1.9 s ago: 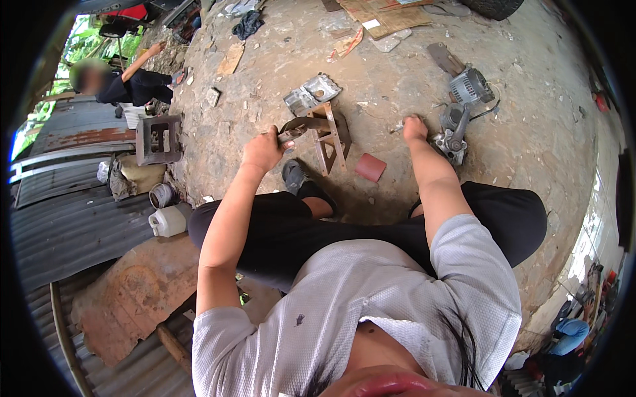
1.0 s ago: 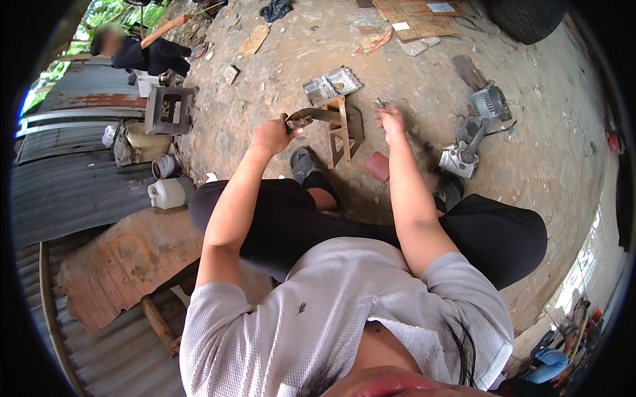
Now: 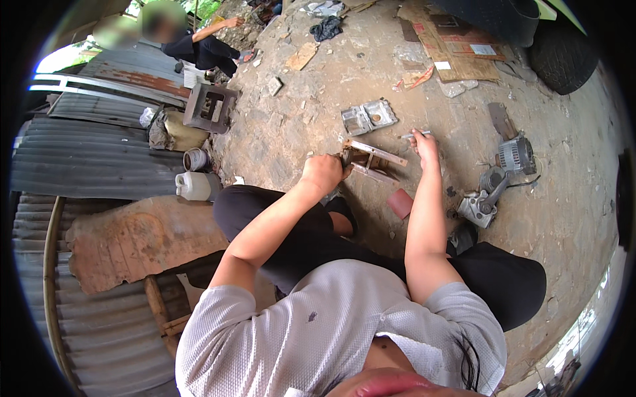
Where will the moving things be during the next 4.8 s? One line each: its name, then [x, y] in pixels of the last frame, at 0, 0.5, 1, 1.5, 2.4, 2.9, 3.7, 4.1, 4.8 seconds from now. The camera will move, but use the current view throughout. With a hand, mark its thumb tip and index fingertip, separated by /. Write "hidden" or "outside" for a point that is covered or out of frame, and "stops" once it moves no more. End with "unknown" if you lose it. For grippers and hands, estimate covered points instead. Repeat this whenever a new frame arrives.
rusty metal pedal and bracket assembly: [370, 160] [357, 158] [360, 154] [350, 154] [339, 156] stops
thin silver metal rod tool: [415, 135] [414, 134] [400, 136] [377, 151] [324, 127] [313, 122] [315, 126] [327, 117] [328, 125]
left hand: [352, 168]/[330, 169] [338, 143]/[320, 134] [348, 132]/[330, 126] [341, 133]/[327, 122] [336, 131]/[330, 117] [340, 128]/[334, 115] [343, 130]/[337, 114] [342, 131]/[338, 116] [347, 133]/[340, 118]
right hand: [413, 129]/[410, 131] [415, 129]/[411, 132] [414, 135]/[409, 136] [392, 150]/[390, 150] [375, 121]/[376, 126] [370, 117]/[374, 119] [367, 123]/[367, 120] [373, 110]/[376, 110] [374, 123]/[378, 125]

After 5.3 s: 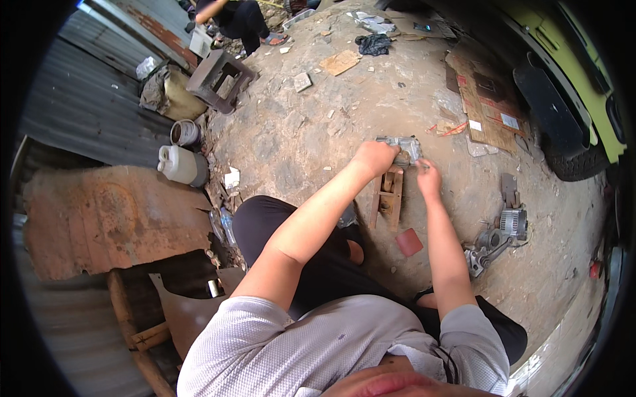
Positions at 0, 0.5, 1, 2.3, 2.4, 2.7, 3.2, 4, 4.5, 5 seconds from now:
rusty metal pedal and bracket assembly: [389, 194] [393, 198] [393, 199] [400, 204] [400, 203] [397, 203] [401, 193] [392, 188] stops
thin silver metal rod tool: [418, 163] [453, 198] [480, 197] [450, 229] stops
left hand: [400, 173]/[390, 154] [402, 169]/[388, 149] [402, 170]/[387, 149] [410, 179]/[394, 156] [410, 180]/[393, 157] [404, 179]/[390, 156] [390, 164]/[369, 155] [376, 155]/[354, 153] [372, 148]/[349, 143] [373, 156]/[362, 148]
right hand: [423, 159]/[425, 161] [454, 192]/[450, 194] [469, 187]/[467, 186] [441, 236]/[437, 235] [440, 234]/[436, 233] [426, 219]/[422, 217] [416, 216]/[413, 217] [407, 215]/[404, 216] [405, 203]/[410, 208] [413, 222]/[415, 227]

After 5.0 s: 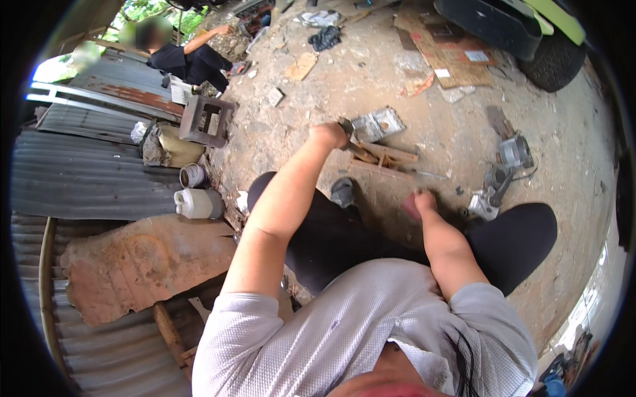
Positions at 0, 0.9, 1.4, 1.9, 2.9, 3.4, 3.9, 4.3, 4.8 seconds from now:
red sandpaper with pale backing: [411, 205] [418, 205] [422, 141] [391, 150] [389, 152] [394, 154] [389, 142] [385, 132] [384, 149]
right hand: [417, 187]/[423, 192] [423, 208]/[427, 199] [430, 148]/[427, 142] [394, 152]/[388, 150] [389, 161]/[391, 150] [395, 160]/[396, 151] [360, 32]/[355, 13] [385, 139]/[383, 127] [385, 158]/[383, 147]

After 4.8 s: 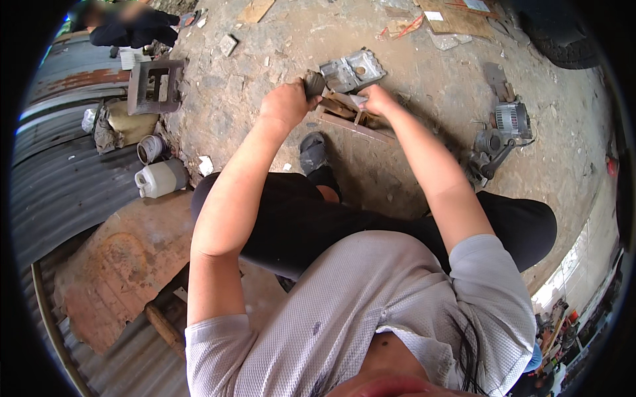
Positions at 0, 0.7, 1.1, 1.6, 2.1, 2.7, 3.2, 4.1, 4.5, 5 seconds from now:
red sandpaper with pale backing: [359, 100] [340, 87] [341, 89] [352, 90] [369, 90] [377, 91] [386, 96] [392, 99] [389, 105] [381, 112]
left hand: [318, 98]/[296, 91] [320, 101]/[294, 94] [320, 102]/[295, 93] [318, 101]/[292, 91] [318, 100]/[290, 91] [321, 101]/[299, 93] [322, 100]/[297, 88] [311, 100]/[285, 87] [316, 93]/[291, 85] [323, 81]/[300, 74]
right hand: [359, 106]/[356, 93] [345, 93]/[343, 80] [348, 94]/[343, 83] [359, 97]/[352, 88] [371, 96]/[368, 86] [376, 99]/[374, 87] [385, 101]/[387, 91] [389, 105]/[388, 97] [392, 108]/[397, 98] [389, 115]/[385, 101]

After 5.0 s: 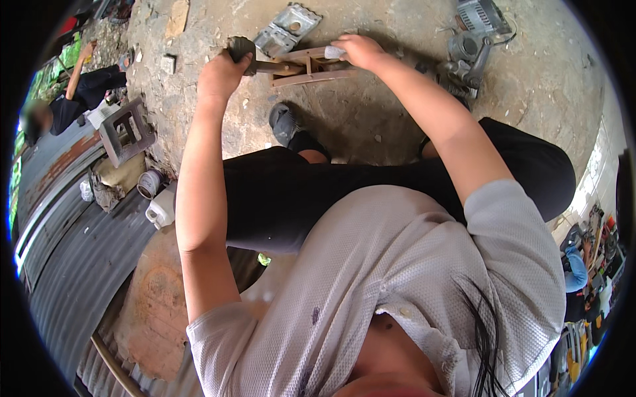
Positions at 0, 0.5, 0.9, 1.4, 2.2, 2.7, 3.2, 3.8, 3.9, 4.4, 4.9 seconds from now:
red sandpaper with pale backing: [335, 52] [335, 41] [318, 45] [320, 55] [323, 69] [334, 70] [328, 70] [321, 67] [310, 69] [336, 52] [314, 49]
left hand: [251, 52]/[229, 56] [252, 43]/[230, 49] [245, 46]/[225, 55] [243, 47]/[227, 61] [253, 54]/[239, 65] [257, 58]/[242, 68] [272, 43]/[252, 48] [232, 55]/[217, 72] [235, 52]/[221, 68] [241, 48]/[228, 65] [239, 46]/[228, 60]
right hand: [344, 51]/[334, 39] [343, 45]/[337, 35] [328, 47]/[320, 41] [345, 26]/[343, 12] [333, 73]/[325, 63] [343, 71]/[335, 63] [339, 69]/[332, 65] [331, 62]/[325, 59] [324, 65]/[320, 63] [348, 52]/[346, 48] [318, 52]/[315, 47]

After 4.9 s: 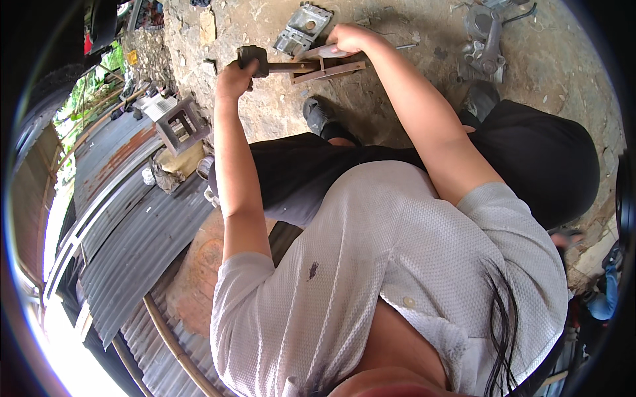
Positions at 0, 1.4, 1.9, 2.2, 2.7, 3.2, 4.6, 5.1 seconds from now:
red sandpaper with pale backing: [330, 51] [319, 53] [336, 70] [335, 57] [350, 50] [354, 63] [323, 72] [362, 8]
left hand: [257, 62]/[252, 73] [259, 60]/[247, 70] [259, 58]/[246, 66] [261, 56]/[247, 64] [273, 48]/[257, 51] [270, 43]/[261, 49] [272, 41]/[268, 52] [269, 38]/[267, 49]
right hand: [333, 54]/[332, 48] [322, 57]/[321, 51] [332, 66]/[335, 57] [335, 57]/[336, 51] [346, 50]/[346, 43] [353, 63]/[348, 54] [328, 72]/[326, 68] outside

